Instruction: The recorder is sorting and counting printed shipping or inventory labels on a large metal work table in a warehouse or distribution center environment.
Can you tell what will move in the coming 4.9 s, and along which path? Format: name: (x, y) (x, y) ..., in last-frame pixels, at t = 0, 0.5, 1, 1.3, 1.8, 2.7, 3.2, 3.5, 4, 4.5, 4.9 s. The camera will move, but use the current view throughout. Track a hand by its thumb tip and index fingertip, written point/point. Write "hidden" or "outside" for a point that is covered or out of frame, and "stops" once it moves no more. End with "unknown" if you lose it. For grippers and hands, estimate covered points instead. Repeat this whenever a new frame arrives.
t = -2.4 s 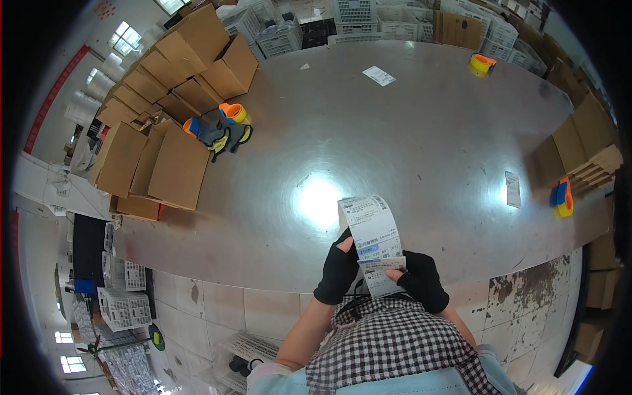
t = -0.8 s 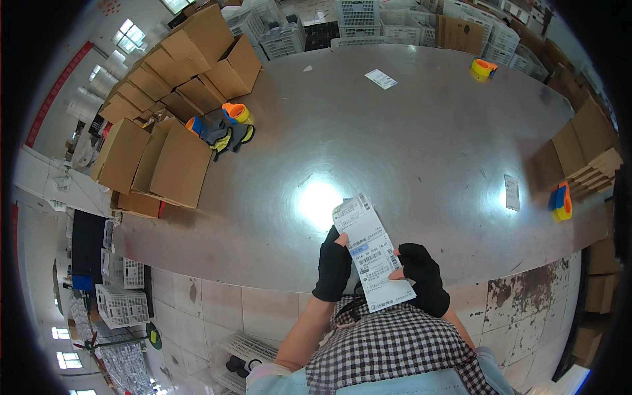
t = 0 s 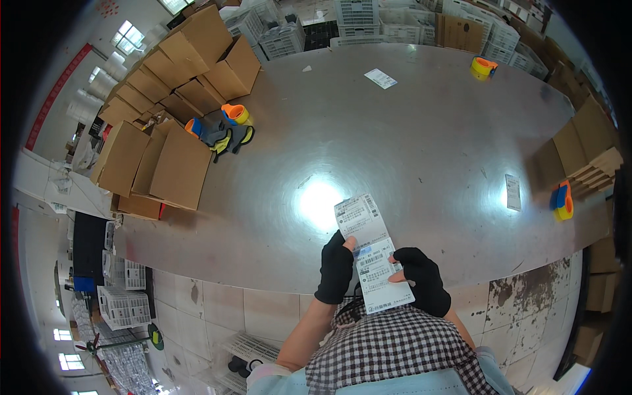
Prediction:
folded bundle of shipping labels: (382, 278) (382, 281) (381, 282) (390, 262) (381, 275) (369, 251) (380, 269) (381, 278) (389, 276) (400, 285) (401, 283)
fan-folded stack of shipping labels: (348, 209) (348, 209) (348, 209) (348, 209) (348, 209) (348, 209) (348, 209) (352, 210) (356, 211) (360, 211) (362, 209)
left hand: (351, 237)/(358, 227) (351, 240)/(358, 230) (356, 241)/(361, 232) (366, 256)/(372, 246) (341, 239)/(364, 227) (347, 242)/(360, 233) (365, 249)/(369, 235) (351, 240)/(355, 225) (352, 247)/(346, 230) (374, 250)/(373, 237) (385, 242)/(380, 236)
right hand: (390, 290)/(393, 278) (389, 293)/(393, 282) (390, 292)/(392, 284) (400, 271)/(401, 256) (389, 278)/(387, 265) (395, 281)/(393, 269) (393, 281)/(395, 272) (392, 288)/(394, 279) (396, 287)/(406, 278) (404, 288)/(412, 281) (406, 286)/(409, 279)

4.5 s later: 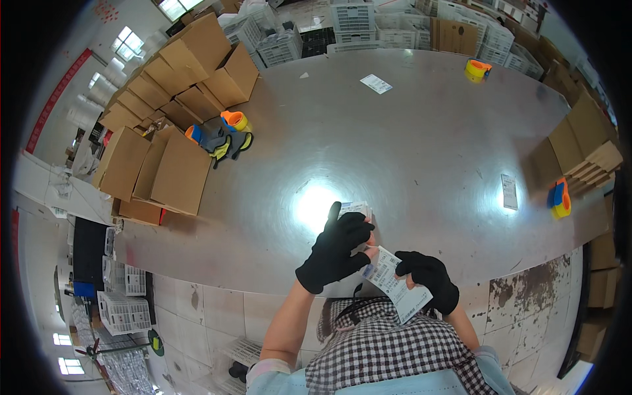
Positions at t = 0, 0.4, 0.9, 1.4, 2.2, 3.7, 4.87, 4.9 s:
folded bundle of shipping labels: (398, 284) (399, 282) (430, 266) (411, 250) (364, 252) (314, 258) (311, 271) (311, 271)
fan-folded stack of shipping labels: (357, 211) (358, 210) (368, 237) (357, 225) stops
left hand: (371, 251)/(371, 238) (382, 242)/(377, 237) (383, 213)/(374, 219) (395, 252)/(404, 240) (354, 248)/(372, 241) (275, 283)/(286, 278) (278, 273)/(298, 254) (280, 272)/(298, 254)
right hand: (402, 287)/(410, 280) (405, 286)/(407, 279) (439, 274)/(445, 277) (426, 255)/(428, 241) (382, 286)/(384, 275) (344, 274)/(341, 266) (341, 281)/(340, 284) (342, 281)/(341, 283)

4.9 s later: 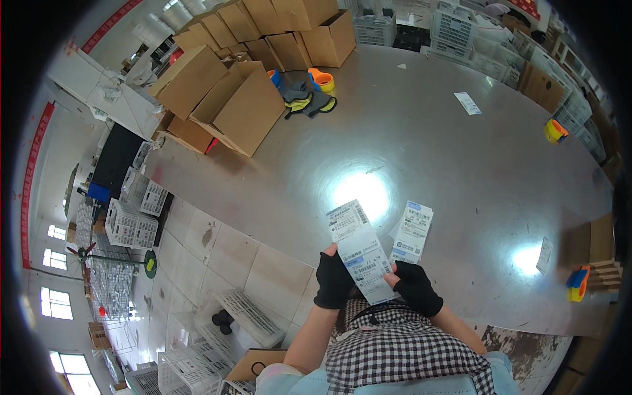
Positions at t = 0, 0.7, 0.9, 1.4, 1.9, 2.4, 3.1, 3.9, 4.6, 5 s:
folded bundle of shipping labels: (361, 254) (367, 254) (368, 253) (368, 254) (382, 258) (380, 267) (381, 256) (375, 251) (384, 264) (379, 261)
left hand: (330, 244)/(353, 233) (350, 244)/(361, 233) (353, 243)/(361, 231) (352, 241)/(361, 230) (373, 253)/(380, 241) (354, 236)/(367, 228) (353, 246)/(375, 238) (357, 244)/(368, 234) (370, 249)/(370, 228) (357, 238)/(365, 225)
right hand: (387, 274)/(384, 276) (387, 290)/(388, 256) (388, 290)/(389, 255) (390, 284)/(386, 272) (395, 274)/(397, 250) (393, 289)/(394, 279) (395, 269)/(393, 262) (398, 274)/(399, 263) (398, 282)/(400, 275) (396, 292)/(398, 285)

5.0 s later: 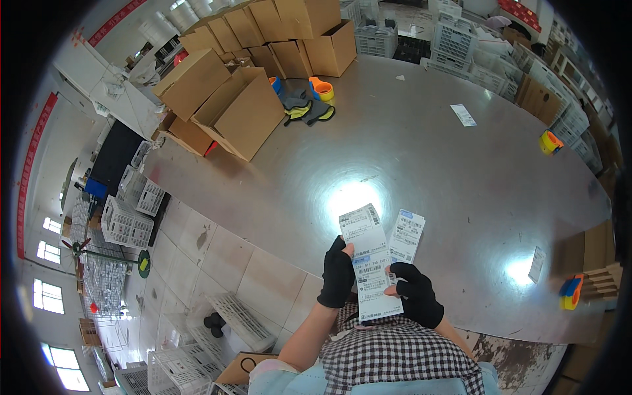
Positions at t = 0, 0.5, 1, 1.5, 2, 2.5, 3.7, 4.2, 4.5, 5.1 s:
folded bundle of shipping labels: (371, 267) (379, 248) (378, 268) (374, 259) (370, 256) (375, 265) (378, 272) (389, 248) (377, 263) (363, 249)
left hand: (350, 243)/(358, 231) (360, 259)/(370, 248) (350, 244)/(372, 242) (357, 249)/(369, 242) (347, 246)/(361, 238) (360, 254)/(369, 247) (354, 251)/(362, 242) (368, 261)/(374, 248) (354, 250)/(371, 246) (351, 254)/(362, 247)
right hand: (387, 298)/(390, 290) (393, 279)/(394, 268) (389, 290)/(389, 283) (386, 295)/(384, 287) (390, 292)/(392, 256) (392, 286)/(394, 271) (392, 303)/(395, 292) (400, 271)/(401, 257) (389, 283)/(387, 273) (389, 288)/(390, 275)

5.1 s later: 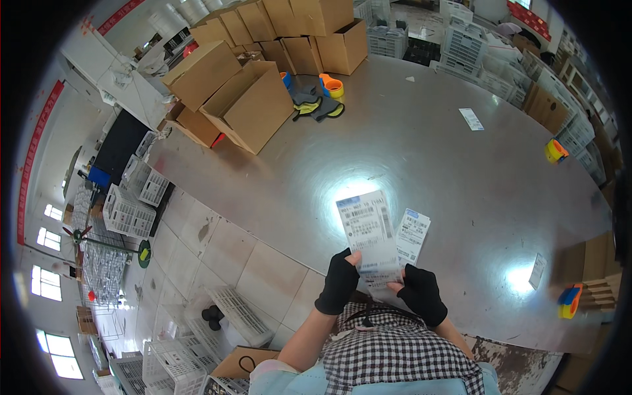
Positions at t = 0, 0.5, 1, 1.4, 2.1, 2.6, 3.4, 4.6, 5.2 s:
folded bundle of shipping labels: (371, 245) (367, 266) (346, 261) (317, 240) stops
fan-folded stack of shipping labels: (412, 235) (412, 235) (412, 235) (412, 235) (409, 251) (418, 257) (414, 261) (429, 257) (432, 278)
white shipping label: hidden hidden hidden hidden (397, 283) (403, 284) (410, 289) (435, 287) (443, 306)
left hand: (356, 251)/(368, 244) (352, 266)/(345, 240) (333, 262)/(334, 260) (318, 255)/(318, 260) (388, 270)/(388, 272) (392, 251)/(400, 257) (398, 246)/(409, 247) (381, 221)/(399, 224) (444, 275)/(445, 259)
right hand: (392, 286)/(393, 273) (387, 284)/(388, 272) (379, 273)/(379, 262) (409, 277)/(410, 267) (403, 287)/(406, 278) (408, 289)/(405, 279) (412, 305)/(418, 294) (438, 296)/(438, 287) (435, 319)/(450, 312)

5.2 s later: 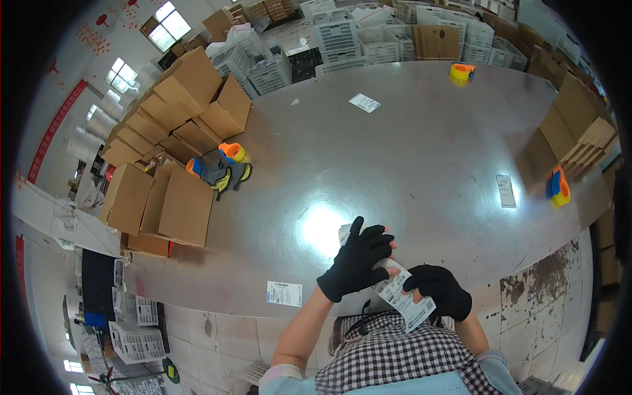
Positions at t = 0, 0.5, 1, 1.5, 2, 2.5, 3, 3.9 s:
fan-folded stack of shipping labels: (389, 276) (394, 274) (392, 271) (363, 251) (360, 248) (356, 241) stops
white shipping label: (408, 298) (411, 295) (410, 292) (425, 278) (410, 264) (399, 254) stops
white shipping label: hidden hidden hidden hidden hidden (402, 286) (404, 298) (383, 275)
left hand: (396, 269)/(391, 254) (391, 258)/(387, 252) (392, 255)/(386, 250) (367, 222)/(357, 237) (424, 292)/(416, 277) (394, 273)/(392, 254) (388, 275)/(386, 268) (377, 244)/(364, 249)
right hand: (413, 310)/(422, 298) (414, 307)/(422, 296) (412, 303)/(423, 296) (433, 285)/(438, 282) (399, 278)/(392, 261) (402, 281)/(393, 264) (394, 279)/(394, 278) (411, 272)/(411, 265)

